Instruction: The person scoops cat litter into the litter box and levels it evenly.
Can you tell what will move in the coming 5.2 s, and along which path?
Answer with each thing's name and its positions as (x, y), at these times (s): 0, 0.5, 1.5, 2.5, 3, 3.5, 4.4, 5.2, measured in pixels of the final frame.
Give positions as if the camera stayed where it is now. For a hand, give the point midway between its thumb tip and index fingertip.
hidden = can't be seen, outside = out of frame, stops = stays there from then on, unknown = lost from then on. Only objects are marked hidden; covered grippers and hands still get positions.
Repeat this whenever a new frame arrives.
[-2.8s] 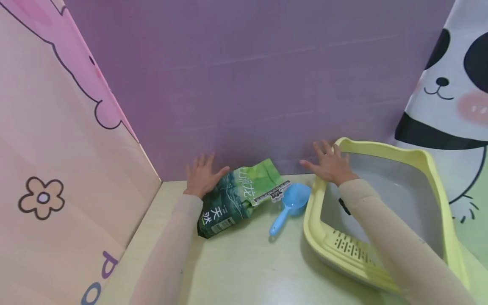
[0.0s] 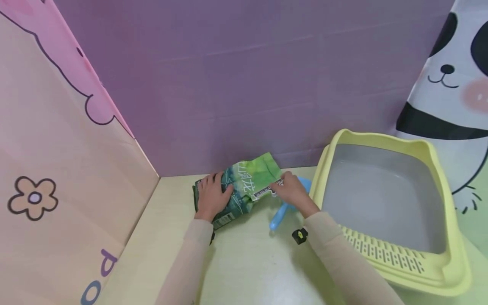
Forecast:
green cat litter bag: (236, 190) (236, 190) (236, 190) (236, 190) (236, 191) (235, 190) (228, 190) (226, 190)
black and white bag clip: (270, 187) (271, 186) (269, 184) (269, 183) (269, 182) (268, 181) (258, 184) (259, 186)
left hand: (228, 178) (228, 178) (228, 177) (228, 177) (254, 194) (253, 193) (240, 197) (239, 197)
right hand: (278, 180) (279, 183) (274, 182) (272, 184) (271, 182) (269, 180) (261, 182) (262, 187)

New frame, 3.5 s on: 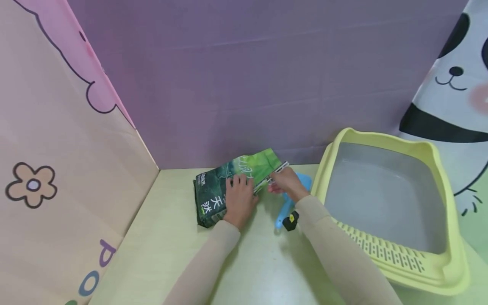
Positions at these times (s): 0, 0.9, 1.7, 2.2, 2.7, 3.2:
green cat litter bag: (236, 186) (229, 185) (227, 185) (227, 184) (226, 183) (223, 183)
black and white bag clip: (270, 177) (260, 180) (261, 182) (262, 182) (263, 182) (266, 185)
left hand: (254, 189) (242, 192) (240, 192) (239, 191) (237, 191) (234, 190)
right hand: (271, 176) (263, 178) (264, 183) (265, 185) (266, 185) (269, 187)

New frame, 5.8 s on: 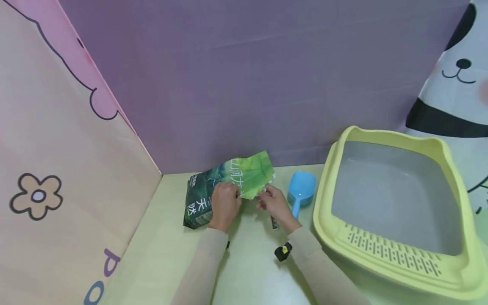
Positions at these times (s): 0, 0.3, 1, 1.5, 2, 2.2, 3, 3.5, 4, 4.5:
left hand: (237, 196) (237, 196) (240, 196) (243, 193) (243, 186) (243, 186) (258, 187) (255, 185) (253, 182) (253, 182)

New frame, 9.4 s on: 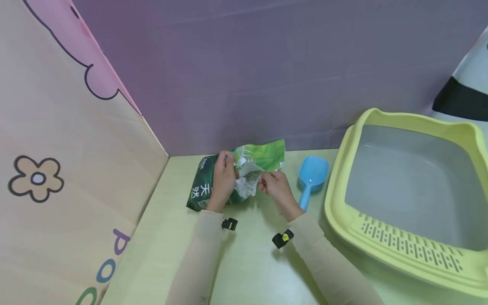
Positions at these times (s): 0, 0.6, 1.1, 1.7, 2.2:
left hand: (235, 157) (247, 167) (245, 166) (249, 163) (249, 161)
right hand: (262, 177) (261, 177) (266, 180) (273, 181) (293, 179)

